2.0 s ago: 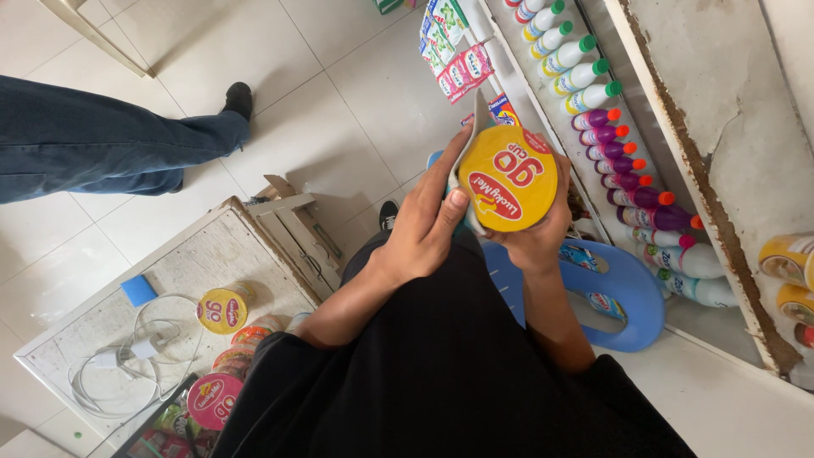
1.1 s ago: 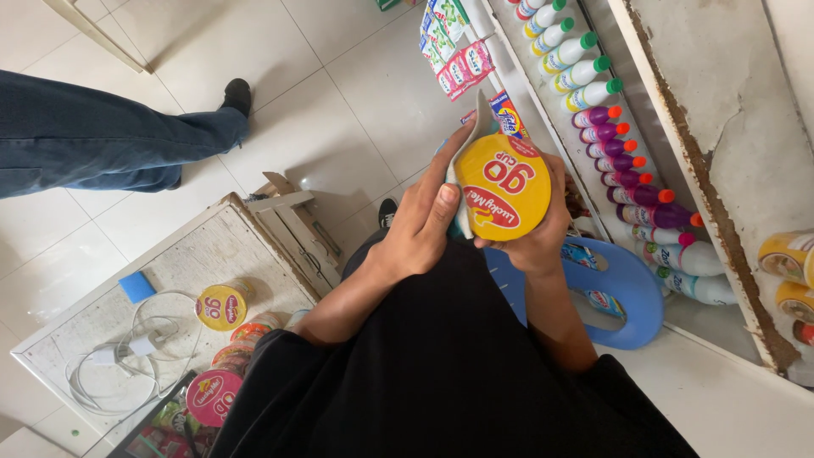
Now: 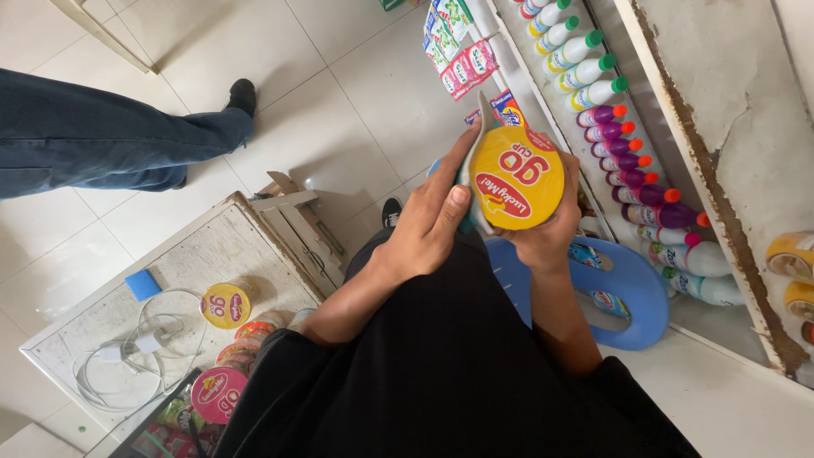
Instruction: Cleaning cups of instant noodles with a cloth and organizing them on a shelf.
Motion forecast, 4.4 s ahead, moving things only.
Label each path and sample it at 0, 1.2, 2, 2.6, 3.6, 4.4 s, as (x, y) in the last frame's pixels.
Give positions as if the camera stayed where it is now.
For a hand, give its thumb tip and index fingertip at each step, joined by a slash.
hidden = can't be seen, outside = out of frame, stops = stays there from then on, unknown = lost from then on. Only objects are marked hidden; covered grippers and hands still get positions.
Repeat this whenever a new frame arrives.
yellow instant noodle cup: (516, 178) (531, 168) (516, 185) (531, 169) (514, 159) (550, 140)
grey and teal cloth: (469, 163) (480, 165) (471, 165) (482, 155) (476, 132) (522, 121)
left hand: (463, 191)/(478, 126) (473, 193)/(487, 129) (462, 187)/(484, 128) (478, 191)/(488, 125) (470, 173)/(474, 107) (566, 207)/(565, 131)
right hand: (485, 220)/(550, 143) (494, 206)/(567, 144) (484, 232)/(545, 144) (492, 215)/(567, 137) (464, 198)/(540, 120) (521, 190)/(557, 108)

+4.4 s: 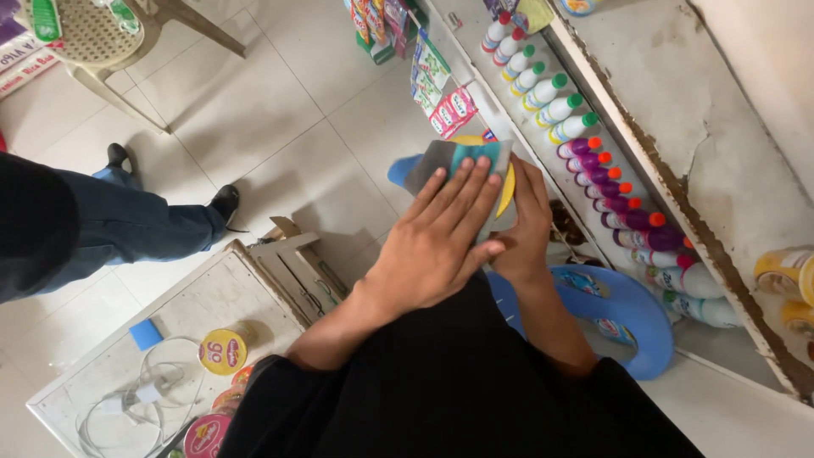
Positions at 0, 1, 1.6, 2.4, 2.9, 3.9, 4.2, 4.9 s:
yellow instant noodle cup: (496, 182) (494, 188) (487, 204) stops
grey and teal cloth: (460, 168) (437, 180) (438, 194) (437, 196) (431, 196) stops
left hand: (507, 246)/(500, 176) (412, 186)/(429, 136) (426, 203)/(446, 155) (426, 203)/(454, 161) (420, 205)/(448, 164) stops
right hand: (469, 229)/(505, 152) (460, 234)/(527, 163) (467, 254)/(522, 173) (466, 249)/(517, 167) stops

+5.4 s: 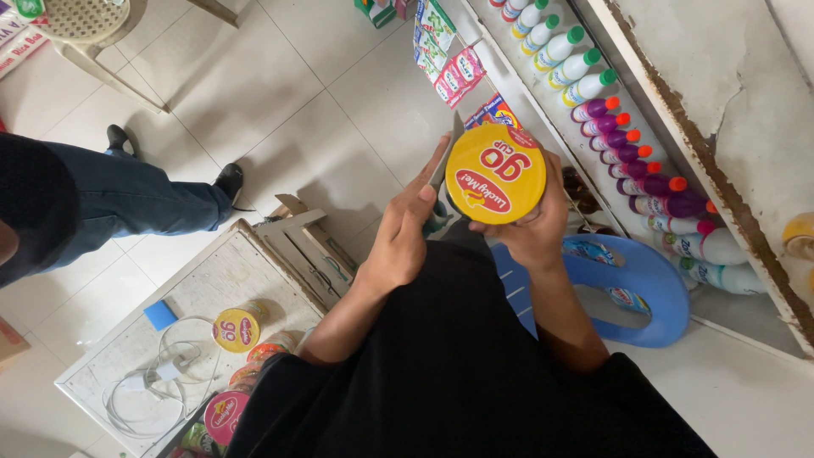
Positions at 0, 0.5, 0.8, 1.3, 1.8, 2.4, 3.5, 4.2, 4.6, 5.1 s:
yellow instant noodle cup: (496, 174) (494, 175) (494, 176) (502, 174) (486, 174) (524, 152) (499, 170) (462, 169) (463, 168) (471, 174)
grey and teal cloth: (440, 178) (442, 174) (441, 176) (443, 173) (435, 168) (453, 182) (449, 207) (413, 161) (409, 171) (420, 157)
left hand: (429, 191)/(449, 141) (438, 194)/(447, 141) (442, 198)/(447, 143) (430, 190)/(444, 144) (429, 197)/(434, 139) (434, 196)/(440, 139) (438, 188)/(450, 143) (403, 180)/(408, 124) (399, 190)/(407, 136) (412, 185)/(419, 130)
right hand: (463, 223)/(523, 141) (467, 223)/(518, 148) (469, 220)/(517, 147) (472, 220)/(530, 144) (457, 222)/(505, 154) (499, 196)/(560, 149) (481, 212)/(541, 150) (424, 241)/(508, 152) (435, 218)/(504, 139) (436, 221)/(512, 140)

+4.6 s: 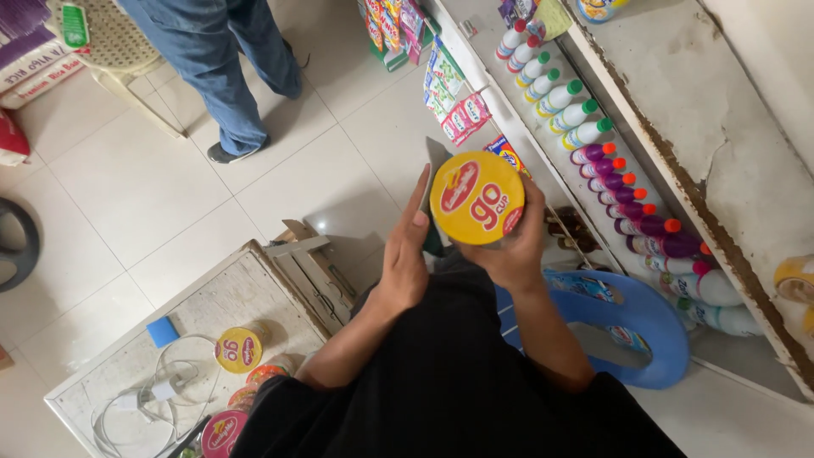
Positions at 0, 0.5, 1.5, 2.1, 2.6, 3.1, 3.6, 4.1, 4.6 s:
yellow instant noodle cup: (477, 198) (485, 203) (553, 213) (587, 187) (606, 174) (596, 163) (581, 142) (617, 149) (643, 159)
grey and teal cloth: (430, 198) (441, 186) (518, 203) (551, 185) (580, 190) (568, 163) (544, 130) (585, 151) (642, 113)
left hand: (421, 215)/(429, 166) (433, 211)/(441, 162) (511, 210)/(525, 166) (543, 191)/(553, 145) (565, 205)/(577, 158) (560, 171)/(576, 129) (541, 125)/(566, 90) (577, 146)/(598, 108) (620, 165)/(644, 120)
right hand: (449, 244)/(516, 173) (450, 247)/(525, 174) (535, 273)/(580, 163) (553, 237)/(635, 168) (562, 225)/(636, 162) (552, 208)/(624, 155) (538, 183)/(610, 128) (570, 189)/(648, 134) (594, 188)/(697, 132)

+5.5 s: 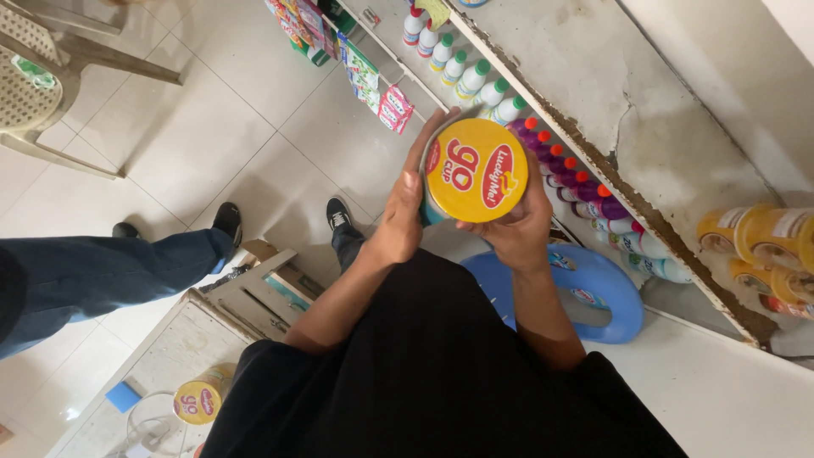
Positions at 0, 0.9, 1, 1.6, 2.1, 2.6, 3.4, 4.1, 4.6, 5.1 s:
yellow instant noodle cup: (476, 172) (483, 153) (482, 152) (500, 163) (457, 169) (465, 161) (483, 156) (457, 142) (394, 121) (359, 113)
grey and teal cloth: (425, 172) (428, 164) (427, 164) (440, 178) (403, 167) (410, 169) (429, 174) (400, 157) (327, 128) (288, 108)
left hand: (411, 176)/(439, 109) (421, 171)/(439, 123) (419, 170)/(437, 125) (428, 171)/(454, 131) (387, 158)/(419, 180) (393, 159)/(429, 174) (423, 176)/(439, 136) (385, 164)/(401, 145) (303, 124)/(344, 119) (267, 88)/(307, 122)
right hand: (456, 227)/(514, 144) (481, 200)/(529, 139) (472, 205)/(523, 142) (450, 203)/(530, 134) (443, 217)/(496, 142) (452, 221)/(505, 139) (455, 202)/(522, 138) (441, 199)/(500, 124) (382, 182)/(442, 110) (353, 169)/(410, 120)

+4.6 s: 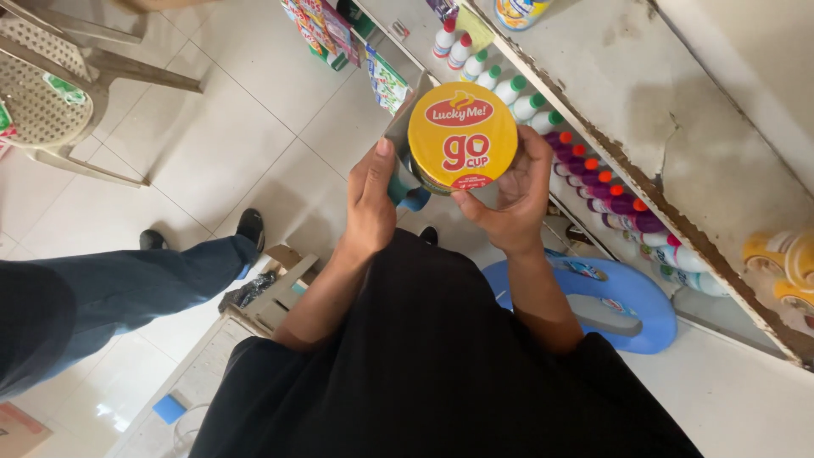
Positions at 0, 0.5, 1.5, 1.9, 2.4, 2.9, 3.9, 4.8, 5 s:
yellow instant noodle cup: (463, 137) (425, 128) (396, 128) (386, 126) (372, 125) (363, 119) (357, 110) (479, 181) (518, 176)
grey and teal cloth: (403, 148) (364, 127) (325, 117) (320, 121) (309, 117) (299, 110) (295, 111) (437, 176) (473, 193)
left hand: (384, 145)/(417, 137) (346, 108)/(381, 141) (312, 99)/(350, 135) (303, 110)/(340, 144) (292, 120)/(331, 105) (282, 114)/(320, 96) (278, 115)/(305, 83) (428, 164)/(459, 186) (470, 204)/(480, 158)
right hand: (448, 198)/(515, 126) (418, 185)/(478, 136) (385, 184)/(441, 138) (381, 184)/(434, 136) (362, 188)/(418, 132) (361, 178)/(411, 123) (356, 169)/(403, 106) (481, 231)/(509, 172) (490, 226)/(547, 169)

